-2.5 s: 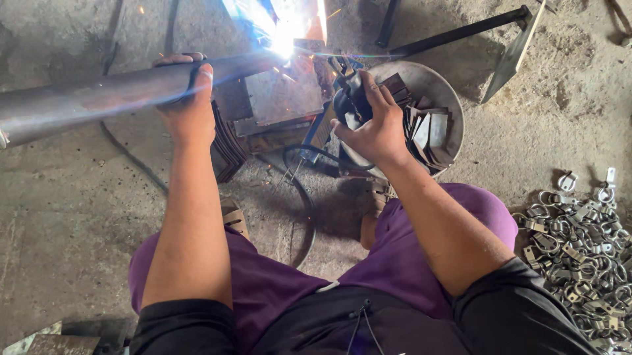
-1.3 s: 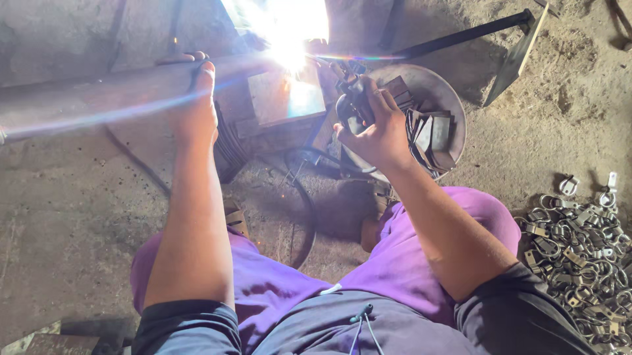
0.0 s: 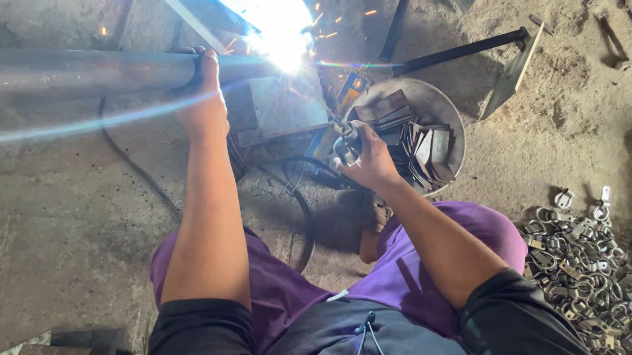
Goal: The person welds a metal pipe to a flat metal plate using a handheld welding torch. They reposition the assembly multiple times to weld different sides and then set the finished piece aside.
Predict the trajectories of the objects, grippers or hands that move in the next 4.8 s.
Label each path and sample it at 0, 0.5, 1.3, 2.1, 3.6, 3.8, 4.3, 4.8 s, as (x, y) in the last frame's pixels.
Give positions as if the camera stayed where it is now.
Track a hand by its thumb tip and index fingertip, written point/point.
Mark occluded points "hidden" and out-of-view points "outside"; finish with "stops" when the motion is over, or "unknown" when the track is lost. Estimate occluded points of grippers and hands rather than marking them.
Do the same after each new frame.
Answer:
black welding electrode holder: (347, 141) (348, 139) (347, 141) (344, 146) (336, 155) stops
left hand: (208, 52)/(197, 50) (209, 50)/(198, 50) (206, 52)/(195, 50) (211, 48)/(188, 45) (212, 50)/(197, 52) (208, 46)/(186, 44) (208, 46)/(192, 50) (206, 46)/(189, 49)
right hand: (336, 160)/(348, 125) (336, 159)/(354, 120) (335, 160)/(349, 123) (335, 163)/(349, 126) (333, 170)/(342, 140) stops

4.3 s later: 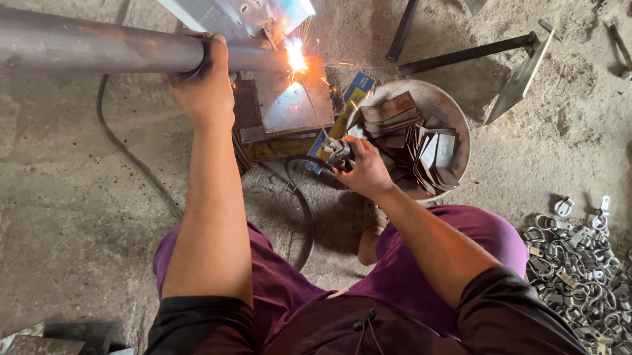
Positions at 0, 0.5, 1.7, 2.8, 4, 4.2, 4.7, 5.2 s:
metal pipe with attached flat plate: (235, 58) (234, 59) (234, 60) (299, 117) (317, 127) (313, 125) stops
black welding electrode holder: (340, 155) (340, 156) (342, 153) (384, 97) (369, 98) (366, 98) (369, 97) (378, 94)
left hand: (218, 38)/(202, 41) (215, 38)/(198, 40) (215, 42)/(185, 41) (304, 171)/(308, 155) (318, 187)/(330, 182) stops
right hand: (336, 168)/(345, 139) (335, 169)/(346, 138) (337, 165)/(347, 137) (359, 128)/(394, 72) (357, 132)/(374, 78) (356, 129)/(371, 78) (355, 129)/(375, 75) (364, 127)/(386, 75)

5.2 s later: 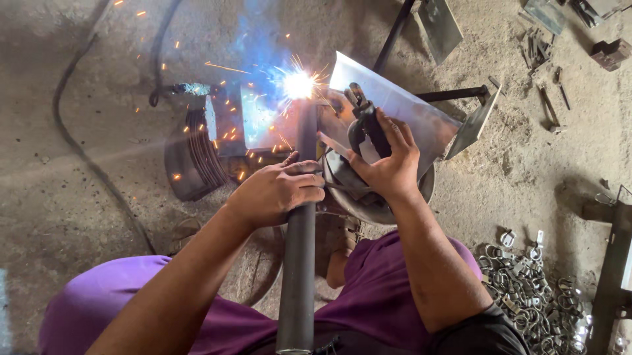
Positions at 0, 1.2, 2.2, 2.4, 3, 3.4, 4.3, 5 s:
black welding electrode holder: (368, 124) (381, 137) (373, 148) (375, 149) (375, 151) (373, 152) (356, 169) (363, 162)
left hand: (308, 205)/(320, 196) (307, 203)/(317, 193) (301, 199)/(316, 186) (300, 200)/(314, 186) (301, 204)/(315, 188) (301, 202)/(314, 188) (304, 195)/(311, 187) (298, 196)/(313, 187)
right hand: (352, 152)/(378, 108) (357, 158)/(389, 127) (353, 164)/(381, 140) (353, 164)/(380, 143) (353, 165)/(379, 148) (351, 168)/(377, 151) (335, 176)/(357, 165) (339, 173)/(368, 162)

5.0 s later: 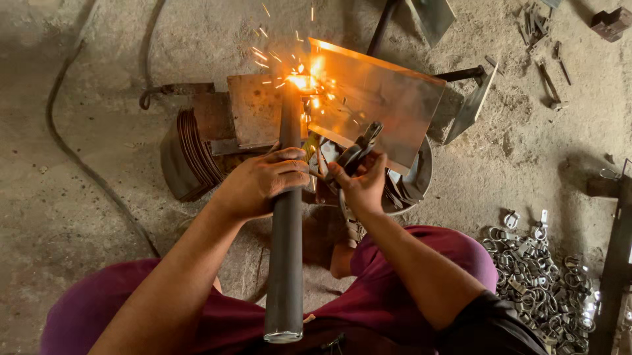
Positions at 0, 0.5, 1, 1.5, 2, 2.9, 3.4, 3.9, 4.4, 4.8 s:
metal pipe with attached flat plate: (290, 132) (288, 133) (286, 134) (286, 133) (283, 132) (283, 134) (285, 135) (296, 139) (312, 139) (313, 138)
black welding electrode holder: (357, 153) (366, 133) (367, 128) (368, 127) (368, 128) (364, 128) (365, 128) hidden hidden hidden
left hand: (291, 192)/(305, 181) (293, 197)/(305, 184) (294, 196)/(306, 184) (290, 197)/(303, 185) (291, 193)/(303, 182) (291, 196)/(302, 185) (292, 195)/(304, 184) (296, 200)/(306, 196) (303, 201)/(314, 197) (306, 204)/(314, 198)
right hand: (333, 165)/(362, 152) (342, 159)/(374, 131) (344, 153)/(371, 130) (344, 154)/(372, 127) (345, 154)/(372, 127) (342, 157)/(370, 129) (343, 157)/(369, 129) (341, 146)/(368, 104) (320, 144)/(341, 102) (322, 144)/(343, 102)

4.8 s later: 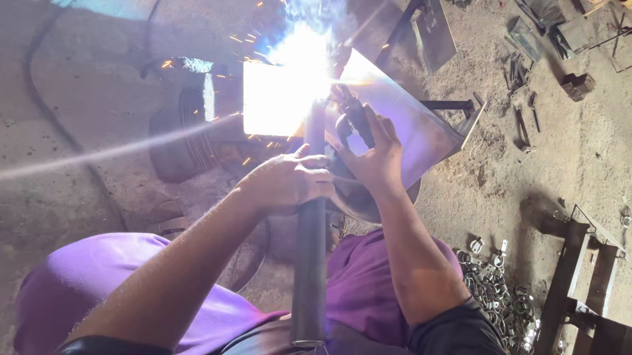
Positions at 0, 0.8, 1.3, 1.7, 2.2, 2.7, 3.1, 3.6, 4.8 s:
metal pipe with attached flat plate: (315, 136) (262, 103) (429, 48) (458, 92) stops
black welding electrode holder: hidden (464, 151) (550, 198) (473, 151) (390, 159) (392, 161) (395, 146) (393, 121) (385, 111)
left hand: (318, 200)/(325, 195) (311, 139)/(312, 121) (382, 87)/(363, 70) (274, 184)/(254, 164) (65, 290)/(52, 278) (131, 298)/(123, 295) (52, 219)/(53, 224) outside outside
right hand: (338, 143)/(368, 105) (454, 152)/(471, 137) (529, 194)/(569, 188) (464, 155)/(494, 145) (406, 131)/(408, 130) (401, 146)/(389, 143) (400, 135)/(387, 133) (397, 111)/(388, 112) (388, 98)/(383, 99)

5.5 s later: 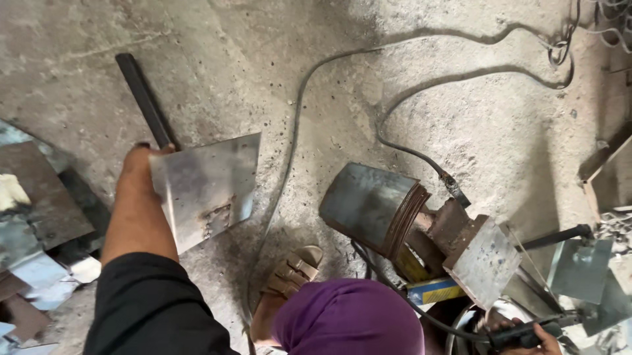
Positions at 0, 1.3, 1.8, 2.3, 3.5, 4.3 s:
black welding electrode holder: (533, 330) (553, 351) outside outside (485, 297) (476, 292)
metal pipe with attached flat plate: (170, 150) (237, 196) (245, 103) outside (540, 312) (542, 311)
left hand: (174, 148)/(151, 157) (231, 144)/(219, 133) (304, 140)/(323, 125) outside (526, 317)/(577, 311) (533, 317)/(556, 304)
right hand: (535, 312)/(504, 304) (520, 332)/(507, 325) (513, 352)/(520, 352) (534, 348)/(539, 350) (516, 308)/(504, 291) (492, 285)/(480, 282)

